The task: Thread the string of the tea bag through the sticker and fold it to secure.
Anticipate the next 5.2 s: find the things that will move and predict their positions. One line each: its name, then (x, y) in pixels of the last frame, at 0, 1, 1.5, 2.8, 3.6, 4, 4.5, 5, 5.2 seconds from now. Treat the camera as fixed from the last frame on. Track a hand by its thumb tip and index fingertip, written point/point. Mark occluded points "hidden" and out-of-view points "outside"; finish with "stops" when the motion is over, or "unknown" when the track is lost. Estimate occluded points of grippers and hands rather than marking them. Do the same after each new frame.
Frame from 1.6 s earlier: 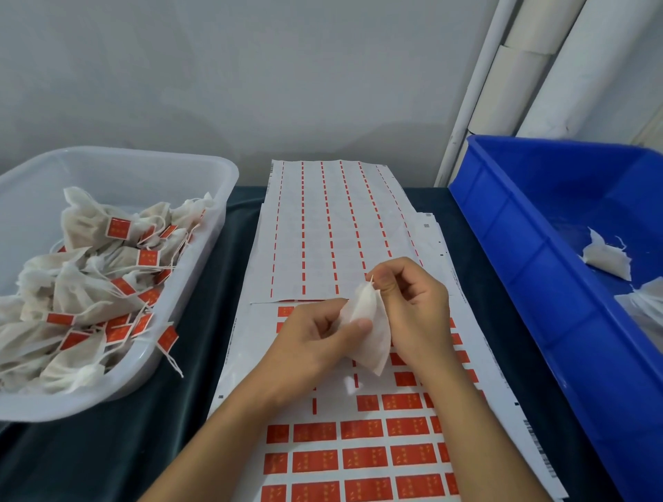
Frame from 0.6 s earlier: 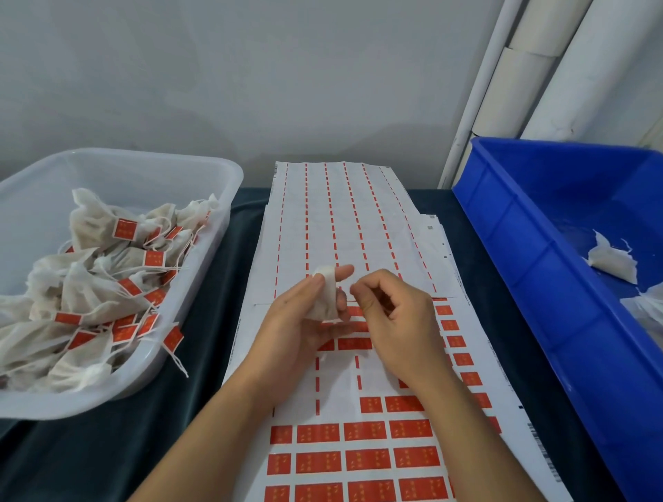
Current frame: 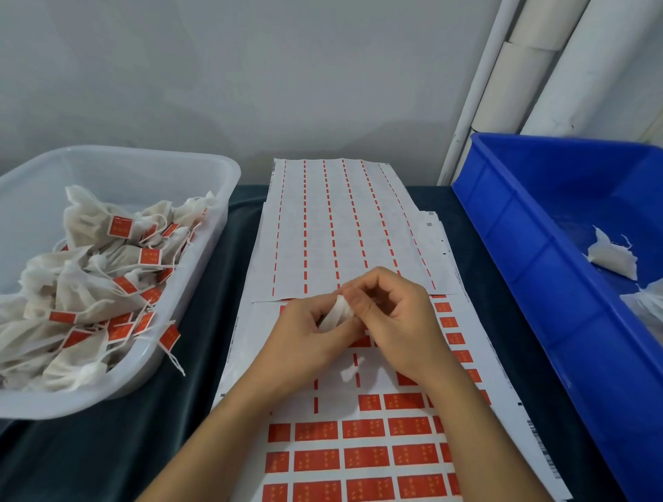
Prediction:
white tea bag with string: (336, 314) (334, 310) (331, 312) (320, 300) (323, 301) (324, 302) (322, 298) stops
left hand: (363, 306)/(367, 323) (350, 303)/(346, 309) (346, 304)/(349, 312) (341, 285)/(343, 292) (346, 289)/(349, 300) (339, 289)/(347, 306) (344, 290)/(345, 319) (342, 282)/(346, 313) (343, 285)/(353, 304)
right hand: (347, 286)/(345, 292) (350, 284)/(351, 292) (347, 293)/(350, 295) (345, 298)/(338, 300) (339, 312)/(342, 317) (347, 295)/(343, 290) (349, 286)/(348, 280) (348, 307)/(344, 293) (346, 309)/(346, 294)

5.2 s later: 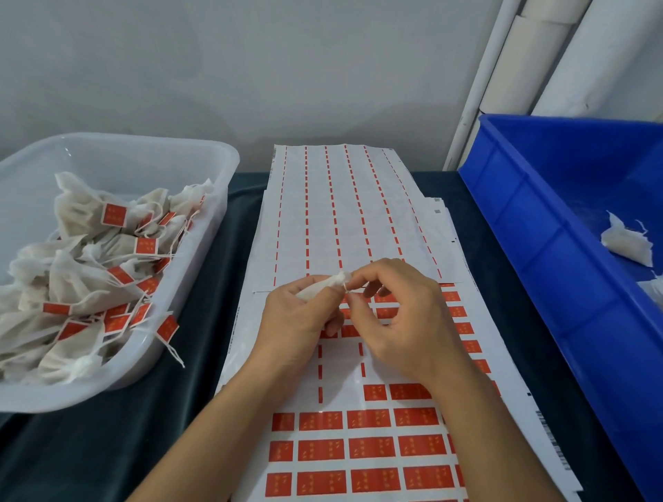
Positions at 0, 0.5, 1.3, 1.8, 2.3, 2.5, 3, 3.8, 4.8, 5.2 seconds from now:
white tea bag with string: (322, 287) (330, 291) (331, 295) (332, 295) (329, 294) (330, 294) (332, 298) (329, 292) (346, 294) (337, 311)
left hand: (346, 274)/(357, 293) (353, 281)/(361, 300) (352, 287)/(354, 314) (351, 294)/(352, 306) (349, 288)/(357, 290) (352, 287)/(361, 288) (347, 292)/(357, 292) (338, 284)/(346, 289) (332, 286)/(354, 294) (365, 300)/(363, 307)
right hand: (349, 298)/(349, 283) (355, 298)/(359, 290) (357, 298)/(360, 295) (351, 306)/(360, 306) (357, 292)/(360, 302) (360, 292)/(360, 304) (354, 299)/(362, 304) (343, 288)/(343, 291) (378, 281)/(374, 296) (376, 276)/(374, 290)

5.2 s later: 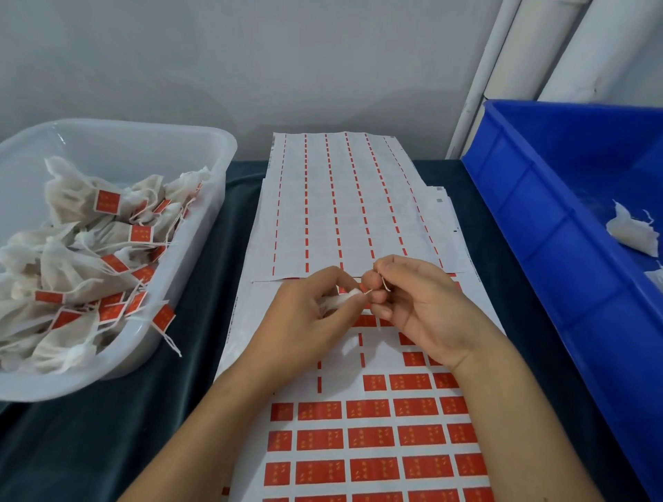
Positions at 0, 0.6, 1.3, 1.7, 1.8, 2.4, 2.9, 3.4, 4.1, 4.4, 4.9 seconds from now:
white tea bag with string: (337, 301) (336, 300) (319, 283) (317, 282) (309, 274) (307, 278) (317, 282) (316, 283) (312, 281) (307, 278) (330, 309)
red label sticker: (376, 321) (376, 321) (376, 321) (376, 321) (376, 321) (376, 321) (370, 321) (377, 322) (384, 323) (409, 324) (415, 257)
left hand: (365, 289)/(363, 296) (364, 288)/(364, 282) (339, 268)/(338, 270) (334, 266)/(339, 275) (322, 259)/(330, 269) (320, 261)/(328, 270) (331, 268)/(337, 276) (332, 269)/(338, 277) (328, 263)/(335, 272) (324, 259)/(331, 267) (324, 255)/(333, 265)
right hand: (377, 265)/(374, 279) (388, 260)/(381, 277) (387, 259)/(382, 260) (393, 242)/(388, 240) (389, 242)/(388, 243) (337, 319)/(378, 308) (343, 317)/(369, 312) (358, 309)/(369, 315) (364, 309)/(374, 313) (390, 303)/(395, 311) (420, 248)/(412, 246)

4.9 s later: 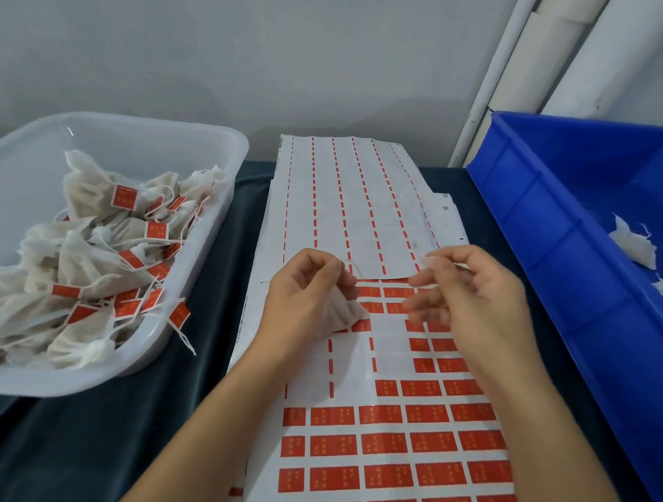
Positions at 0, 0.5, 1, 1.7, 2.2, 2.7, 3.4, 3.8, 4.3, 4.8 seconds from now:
white tea bag with string: (342, 312) (342, 315) (347, 313) (346, 313) (343, 315) (349, 322) (345, 321) (350, 323) (334, 297) (334, 304)
red label sticker: (428, 263) (393, 255) (381, 262) (372, 269) (366, 267) (364, 275) (360, 274) (364, 273) (370, 276) (370, 281)
left hand: (337, 258)/(346, 268) (344, 258)/(352, 271) (357, 267)/(371, 275) (357, 270)/(374, 277) (362, 268)/(371, 279) (364, 269)/(367, 285) (356, 270)/(358, 284) (360, 271)/(363, 280) (375, 282)/(370, 272) (369, 274)/(363, 272)
right hand: (434, 254)/(426, 252) (393, 258)/(398, 238) (385, 264)/(381, 260) (379, 266)/(374, 262) (377, 267)/(371, 261) (379, 266)/(359, 277) (376, 268)/(368, 267) (375, 268)/(369, 272) (384, 267)/(374, 281) (380, 266)/(378, 266)

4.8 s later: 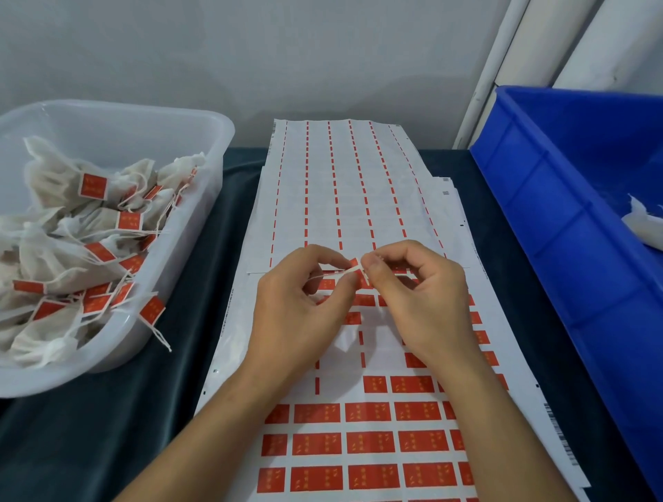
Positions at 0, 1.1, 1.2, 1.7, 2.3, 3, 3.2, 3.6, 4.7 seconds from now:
white tea bag with string: (319, 296) (316, 283) (316, 283) (314, 283) (313, 283) (322, 311) (323, 312) (323, 312) (318, 288)
red label sticker: (358, 271) (359, 282) (359, 282) (359, 282) (357, 284) (353, 284) (354, 284) (352, 278) (356, 281)
left hand: (356, 264)/(350, 261) (351, 269)/(357, 274) (351, 269)/(357, 275) (349, 269)/(356, 280) (348, 272)/(354, 279) (336, 272)/(349, 280) (337, 270)/(349, 285) (344, 266)/(350, 279) (349, 268)/(358, 276)
right hand: (368, 255)/(366, 255) (370, 257)/(366, 264) (371, 257)/(367, 264) (369, 259)/(364, 265) (358, 271)/(354, 270) (357, 272)/(352, 273) (358, 272)/(355, 273) (352, 274)/(351, 270) (362, 270)/(357, 273)

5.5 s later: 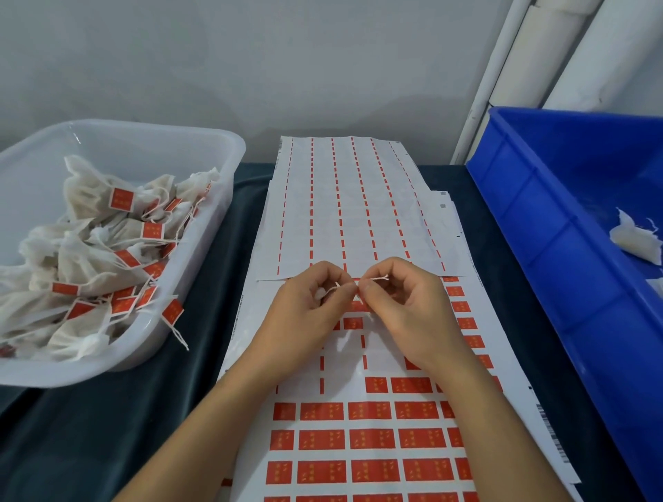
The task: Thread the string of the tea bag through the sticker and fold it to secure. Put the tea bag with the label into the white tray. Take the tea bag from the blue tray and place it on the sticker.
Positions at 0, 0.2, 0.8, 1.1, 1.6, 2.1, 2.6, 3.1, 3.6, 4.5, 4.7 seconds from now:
white tea bag with string: (323, 296) (326, 319) (271, 282) (39, 191) (46, 270) (45, 260) hidden hidden hidden hidden hidden
red label sticker: (358, 289) (369, 283) (310, 263) (95, 196) hidden hidden hidden hidden hidden hidden hidden
flat white tea bag: hidden hidden hidden hidden hidden (610, 236) (610, 236) (606, 233) (581, 225) (611, 134) (473, 160)
left hand: (352, 280)/(357, 286) (332, 290)/(331, 277) (280, 251)/(269, 268) (46, 152)/(49, 147) (30, 221)/(53, 221) (343, 283)/(349, 277) (409, 320)/(411, 298) (460, 347)/(465, 323) (456, 352)/(458, 333) (454, 318)/(457, 290) (418, 269)/(398, 218)
right hand: (362, 281)/(360, 282) (370, 271)/(371, 272) (298, 243)/(303, 236) (83, 186)/(69, 181) (44, 219)/(22, 208) (338, 259)/(337, 256) (418, 280)/(418, 284) (621, 248)/(620, 227) (606, 234)/(596, 232) (650, 93)/(620, 97) (488, 126)/(474, 132)

